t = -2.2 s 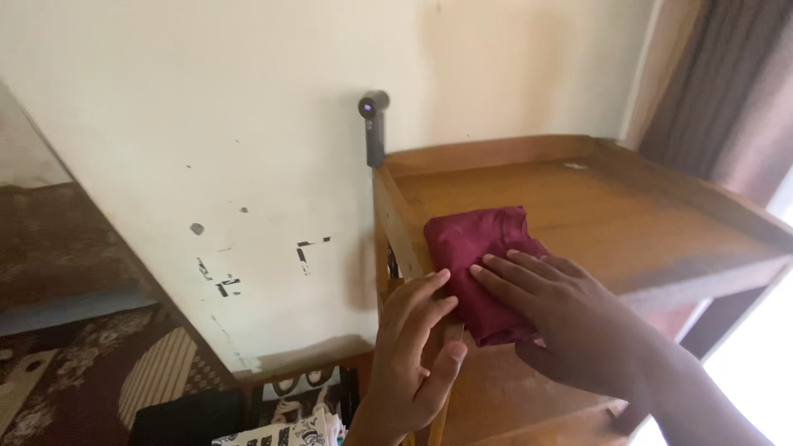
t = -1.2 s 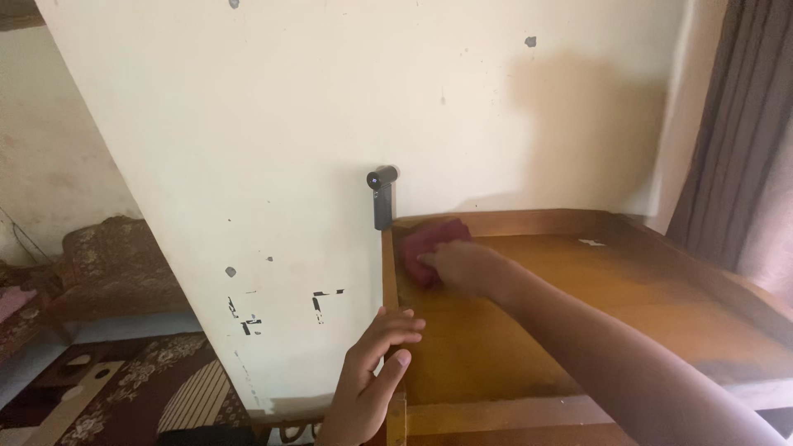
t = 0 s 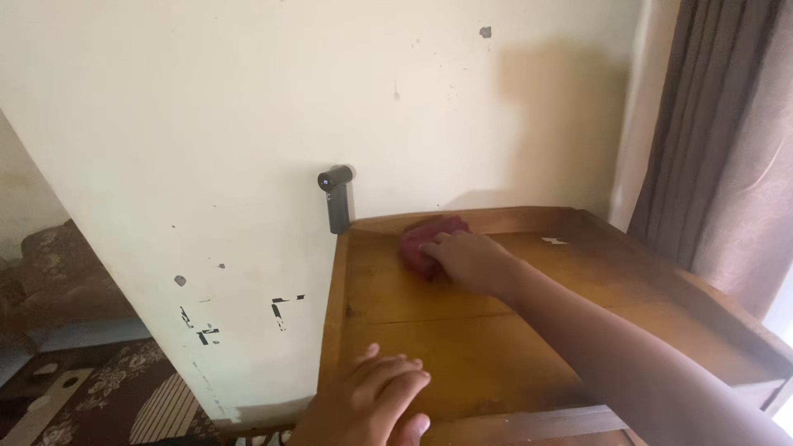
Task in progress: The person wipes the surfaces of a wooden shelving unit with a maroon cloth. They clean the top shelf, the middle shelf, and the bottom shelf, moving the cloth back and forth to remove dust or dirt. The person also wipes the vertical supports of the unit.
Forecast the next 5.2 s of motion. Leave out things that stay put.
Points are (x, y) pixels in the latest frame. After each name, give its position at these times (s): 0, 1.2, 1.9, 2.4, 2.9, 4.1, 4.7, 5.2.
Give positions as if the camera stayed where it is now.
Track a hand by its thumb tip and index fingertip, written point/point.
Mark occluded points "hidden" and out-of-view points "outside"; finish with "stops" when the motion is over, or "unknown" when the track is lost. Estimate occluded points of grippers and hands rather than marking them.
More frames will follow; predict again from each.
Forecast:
maroon cloth: (432, 245) (412, 224) (415, 238) (435, 231) (412, 226) (422, 227) (439, 229) (519, 221)
left hand: (419, 409)/(414, 372) (388, 285)/(378, 266) (386, 297)/(372, 274) (387, 296)/(378, 250) (388, 295)/(374, 265) (389, 292)/(373, 282) (386, 295)/(375, 272) (375, 302)/(370, 283)
right hand: (445, 261)/(427, 253) (411, 249)/(396, 224) (411, 254)/(390, 241) (427, 255)/(406, 237) (406, 256)/(385, 233) (411, 270)/(393, 232) (434, 269)/(412, 223) (515, 245)/(500, 230)

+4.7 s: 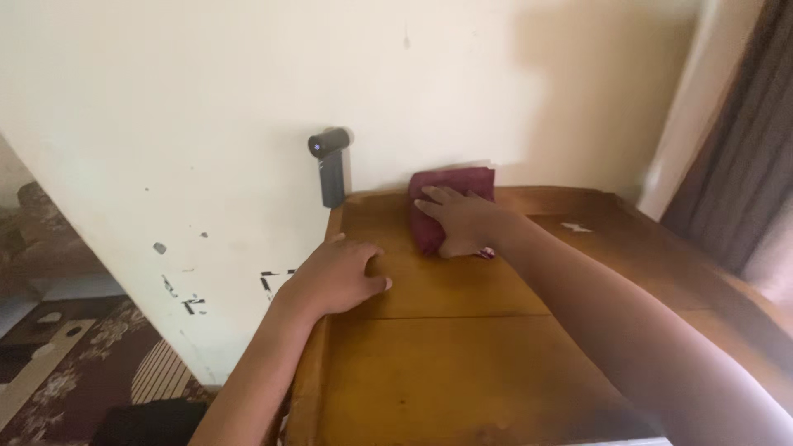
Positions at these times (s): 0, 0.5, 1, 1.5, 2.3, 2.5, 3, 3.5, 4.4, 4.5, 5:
maroon cloth: (451, 208) (542, 202) (620, 206) (618, 224) (621, 308) (678, 338) (788, 348) (783, 367) outside outside outside
left hand: (387, 285)/(376, 257) (375, 292)/(370, 268) (401, 280)/(384, 271) (613, 280)/(583, 251) outside/(728, 265) outside/(703, 265) (771, 273)/(691, 249) outside/(645, 361) outside outside outside
right hand: (444, 254)/(420, 200) (536, 228)/(520, 210) (622, 222)/(609, 223) (634, 258)/(598, 222) (674, 283)/(654, 263) (682, 347)/(652, 310) outside/(741, 337) (762, 436)/(778, 396) outside outside outside

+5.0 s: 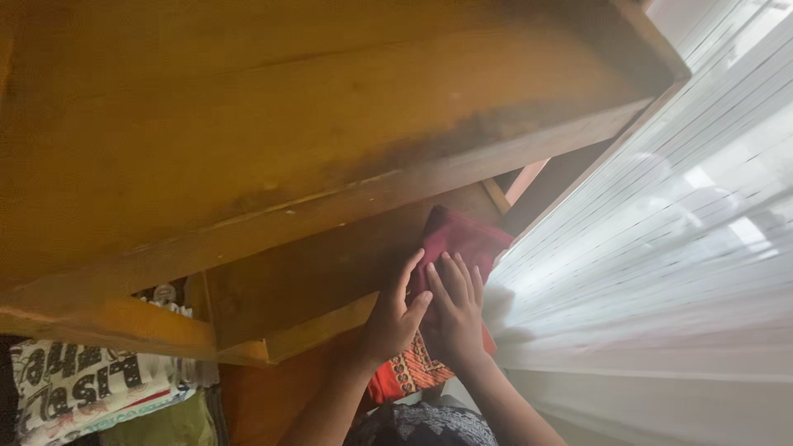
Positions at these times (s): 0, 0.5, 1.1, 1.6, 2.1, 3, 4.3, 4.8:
maroon cloth: (458, 254) (390, 282) (364, 292) (492, 264) (365, 319) (358, 337) (367, 309) (333, 310)
left hand: (427, 296)/(420, 252) (351, 322)/(352, 302) (315, 347)/(296, 307) (334, 364)/(314, 334) (320, 407)/(296, 373) (292, 373)/(274, 339) (322, 350)/(301, 323) (315, 335)/(300, 301)
right hand: (425, 305)/(430, 266) (379, 332)/(366, 285) (358, 349)/(338, 299) (475, 305)/(468, 262) (355, 380)/(338, 333) (368, 393)/(338, 346) (364, 358)/(337, 322) (344, 354)/(317, 321)

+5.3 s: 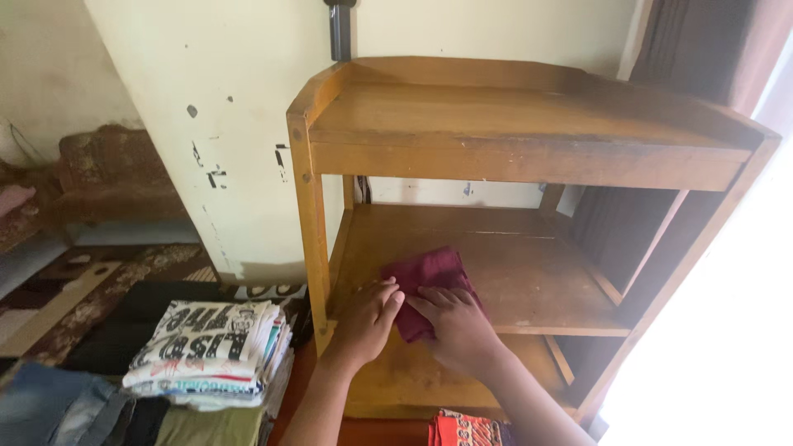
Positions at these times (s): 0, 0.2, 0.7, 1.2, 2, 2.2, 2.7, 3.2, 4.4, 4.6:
maroon cloth: (430, 290) (490, 283) (405, 279) (496, 264) (479, 255) (510, 239) (381, 249) (532, 243) (513, 229) (473, 242)
left hand: (398, 293)/(393, 285) (395, 295)/(382, 280) (384, 295)/(375, 271) (377, 290)/(366, 271) (364, 263)/(366, 252) (367, 263)/(364, 252) (375, 268)/(357, 251) (383, 270)/(360, 260) (394, 279)/(357, 264) (394, 279)/(358, 264)
right hand: (429, 336)/(415, 297) (485, 316)/(475, 280) (392, 326)/(383, 290) (469, 294)/(476, 264) (464, 284)/(467, 258) (491, 254)/(492, 245) (383, 289)/(365, 266) (514, 264)/(520, 240) (503, 235)/(497, 215) (475, 268)/(468, 235)

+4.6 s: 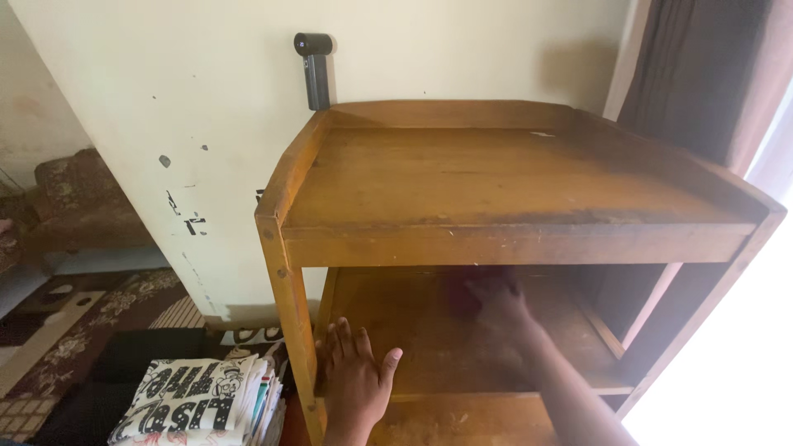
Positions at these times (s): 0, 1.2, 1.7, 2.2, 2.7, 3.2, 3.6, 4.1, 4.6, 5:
maroon cloth: (477, 289) (449, 371) (479, 392) (482, 384) outside (427, 422) (414, 423) (398, 428) (415, 414) (469, 390)
left hand: (397, 348)/(357, 328) (389, 388)/(378, 375) (382, 400)/(373, 395) (395, 401)/(378, 388) (404, 399)/(388, 386) (401, 430)/(389, 407) outside/(389, 438) outside/(393, 429) outside/(397, 415) (408, 444)/(400, 408)
right hand: (481, 317)/(471, 281) (458, 423)/(437, 370) (488, 432)/(473, 391) (496, 422)/(481, 383) outside outside/(414, 416) outside/(401, 430) outside/(387, 440) (415, 444)/(404, 416) (487, 405)/(476, 401)

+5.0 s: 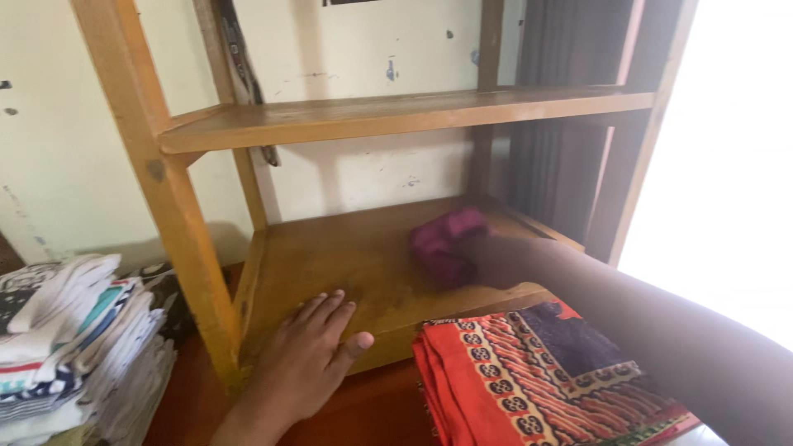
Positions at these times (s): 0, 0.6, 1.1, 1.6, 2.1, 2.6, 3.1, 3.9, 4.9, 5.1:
maroon cloth: (450, 245) (497, 252) (507, 269) (485, 269) (432, 244) (390, 263) (337, 271) (372, 256) (518, 260) (514, 250)
left hand: (365, 337)/(345, 300) (392, 305)/(388, 281) (482, 306)/(497, 262) (489, 308)/(455, 278) (452, 280)/(414, 243) (414, 299)/(372, 260) (363, 311)/(318, 287) (385, 293)/(352, 264) (510, 301)/(509, 270) (508, 291)/(505, 264)
right hand: (480, 260)/(463, 258) (540, 256)/(519, 253) (539, 302)/(505, 277) (543, 313)/(492, 274) (481, 257)/(439, 244) (448, 276)/(395, 263) (408, 289)/(348, 273) (429, 283)/(380, 264) (553, 284)/(519, 264) (537, 276)/(510, 254)

